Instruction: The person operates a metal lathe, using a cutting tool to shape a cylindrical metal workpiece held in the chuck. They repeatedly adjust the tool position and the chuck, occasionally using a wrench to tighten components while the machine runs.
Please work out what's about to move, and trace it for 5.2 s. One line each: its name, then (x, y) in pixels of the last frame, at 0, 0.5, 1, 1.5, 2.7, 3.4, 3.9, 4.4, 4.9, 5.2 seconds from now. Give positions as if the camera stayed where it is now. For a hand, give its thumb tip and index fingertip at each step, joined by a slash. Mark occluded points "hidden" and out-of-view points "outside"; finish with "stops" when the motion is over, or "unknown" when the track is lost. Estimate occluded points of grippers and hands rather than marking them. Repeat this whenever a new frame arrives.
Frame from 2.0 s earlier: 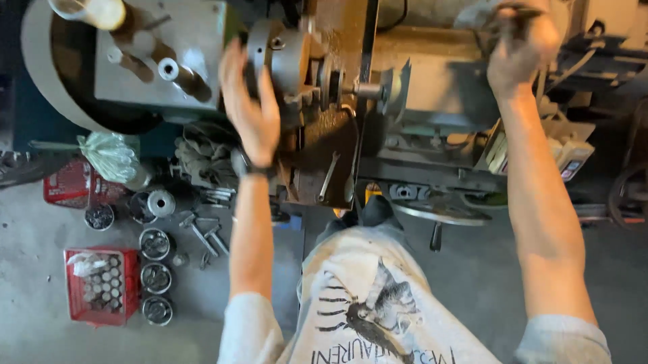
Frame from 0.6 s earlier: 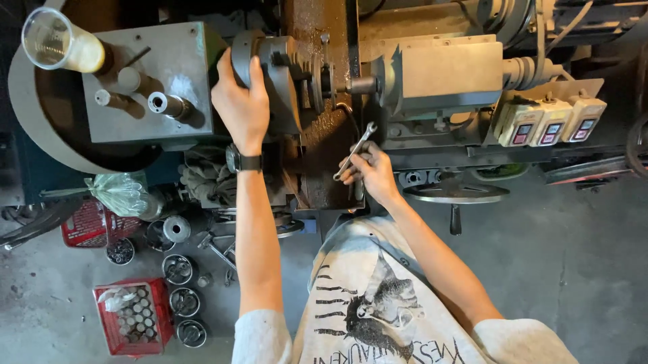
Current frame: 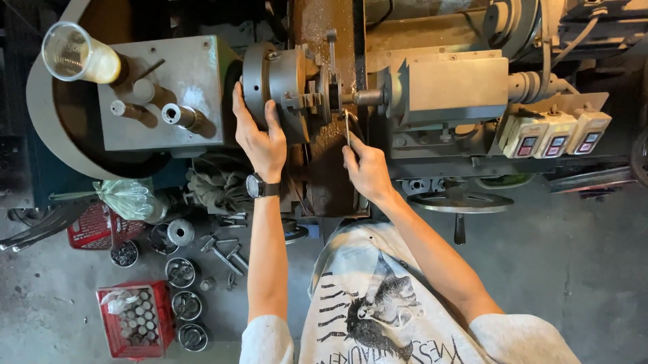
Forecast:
left hand: (266, 101)/(236, 84) (265, 100)/(236, 85) (267, 111)/(238, 98) (281, 150)/(255, 140) (269, 120)/(239, 105) (263, 77)/(237, 60) (263, 71)/(240, 61) (263, 97)/(237, 83) (272, 134)/(241, 121) (273, 138)/(243, 127)
right hand: (346, 149)/(342, 133) (342, 148)/(345, 131) (344, 149)/(346, 134) (352, 149)/(352, 128) (348, 152)/(351, 131) (352, 143)/(348, 128) (346, 142)/(347, 118) (343, 149)/(343, 132) (354, 156)/(354, 132) (349, 149)/(347, 124)

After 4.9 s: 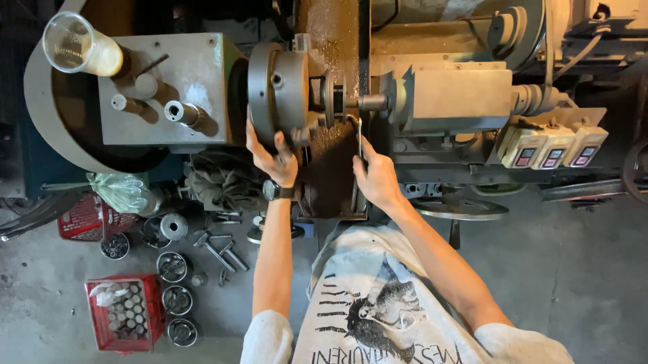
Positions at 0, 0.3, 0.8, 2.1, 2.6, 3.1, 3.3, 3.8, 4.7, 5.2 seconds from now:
small silver wrench: (360, 140) (353, 134) (350, 132) (342, 178) (344, 178) (341, 184) stops
dark T-handle chuck key: (354, 195) (354, 195) (354, 195) (354, 195) (354, 195) (354, 195) (367, 191) (351, 190) (344, 12) (384, 13)
left hand: (275, 134)/(244, 119) (276, 138)/(246, 126) (270, 82)/(244, 67) (272, 60)/(254, 51) (276, 153)/(258, 142) (268, 47)/(251, 49) (274, 55)/(263, 64) (274, 45)/(254, 42) (273, 47)/(251, 47) (278, 48)/(249, 48)
right hand: (356, 159)/(357, 135) (351, 152)/(350, 126) (349, 149)/(350, 124) (352, 206)/(349, 206) (366, 219)/(344, 205) (358, 196)/(352, 189) (357, 172)/(360, 172) (346, 181)/(342, 180) outside/(342, 9) outside

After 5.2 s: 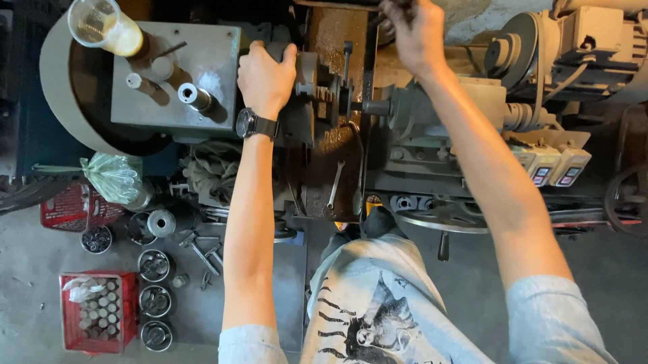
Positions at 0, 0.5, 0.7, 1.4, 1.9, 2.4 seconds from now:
dark T-handle chuck key: (397, 12) (487, 46) (487, 45) (490, 46) (412, 17) (361, 21)
left hand: (291, 45)/(263, 43) (287, 154)/(268, 141) (279, 160)/(269, 148) (281, 129)/(254, 114) (289, 44)/(272, 59) (290, 44)/(274, 60)
right hand: (392, 9)/(388, 6) (479, 44)/(479, 44) (479, 44)/(479, 46) (482, 43)/(481, 47) (410, 11)/(402, 17) (360, 10)/(357, 14)

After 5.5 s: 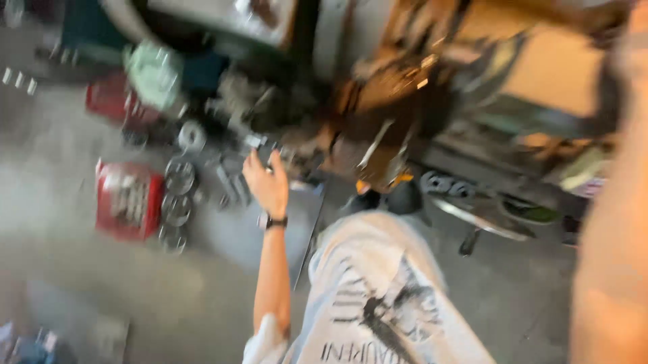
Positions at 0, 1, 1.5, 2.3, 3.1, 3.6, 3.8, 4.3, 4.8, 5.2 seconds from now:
round metal lathe chuck: (349, 35) (349, 35) (363, 5) (358, 11) stops
small metal handwheel: hidden (293, 181) (293, 181) (295, 173) (296, 172) (336, 203) (336, 203) (336, 203) (299, 174) (296, 173)
left hand: (279, 153)/(257, 148) (325, 91)/(314, 68) (351, 16)/outside (285, 167)/(264, 165) (284, 167)/(266, 167) (345, 59)/(341, 25) outside (324, 111)/(317, 93) (287, 162)/(260, 167) (283, 166)/(260, 166)

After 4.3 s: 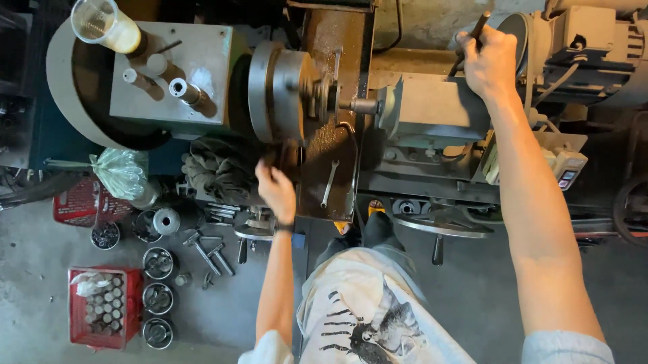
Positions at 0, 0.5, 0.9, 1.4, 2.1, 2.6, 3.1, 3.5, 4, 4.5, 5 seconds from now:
dark T-handle chuck key: (470, 42) (470, 43) (471, 43) (469, 43) (471, 44) (472, 44) (468, 46) (364, 29) (336, 29) (405, 36) (469, 43)
left hand: (273, 173)/(263, 159) (255, 225)/(231, 236) (252, 230)/(232, 235) (271, 163)/(263, 145) (275, 147)/(257, 136) (275, 55)/(253, 40) (275, 150)/(252, 134) (280, 45)/(260, 39) (277, 39)/(262, 54) (273, 48)/(254, 45) (275, 170)/(269, 159)
right hand: (466, 33)/(460, 41) (468, 35)/(459, 38) (466, 33)/(461, 41) (465, 35)/(458, 38) (467, 35)/(462, 39) (468, 35)/(461, 38) (469, 33)/(463, 41) outside (330, 10)/(330, 16) (430, 2)/(429, 11) (469, 37)/(463, 42)

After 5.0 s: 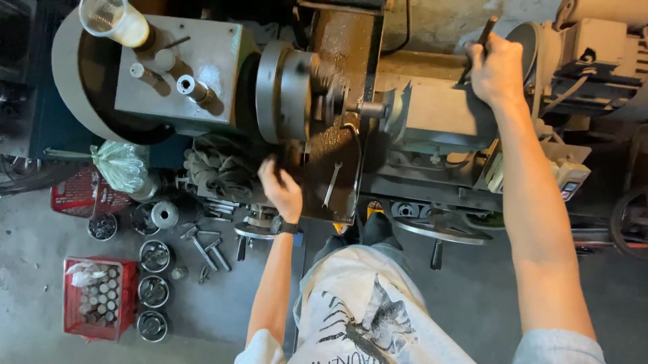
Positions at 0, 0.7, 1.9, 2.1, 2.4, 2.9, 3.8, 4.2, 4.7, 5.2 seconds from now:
dark T-handle chuck key: (478, 48) (482, 46) (485, 42) (437, 22) (354, 32) (363, 24) (485, 46) (488, 43) (485, 44) (491, 43)
left hand: (278, 168)/(273, 156) (278, 132)/(257, 119) (275, 115)/(251, 99) (288, 55)/(270, 39) (289, 38)/(270, 54) (287, 36)/(268, 51) (285, 41)/(271, 34) (277, 92)/(254, 74) (265, 133)/(260, 122) (282, 55)/(260, 48)
right hand: (478, 42)/(472, 47) (485, 37)/(476, 42) (486, 32)/(479, 35) (447, 2)/(440, 3) outside/(356, 4) (373, 16)/(374, 28) (490, 38)/(479, 43) (493, 36)/(481, 39) (492, 36)/(480, 38) (494, 31)/(491, 45)

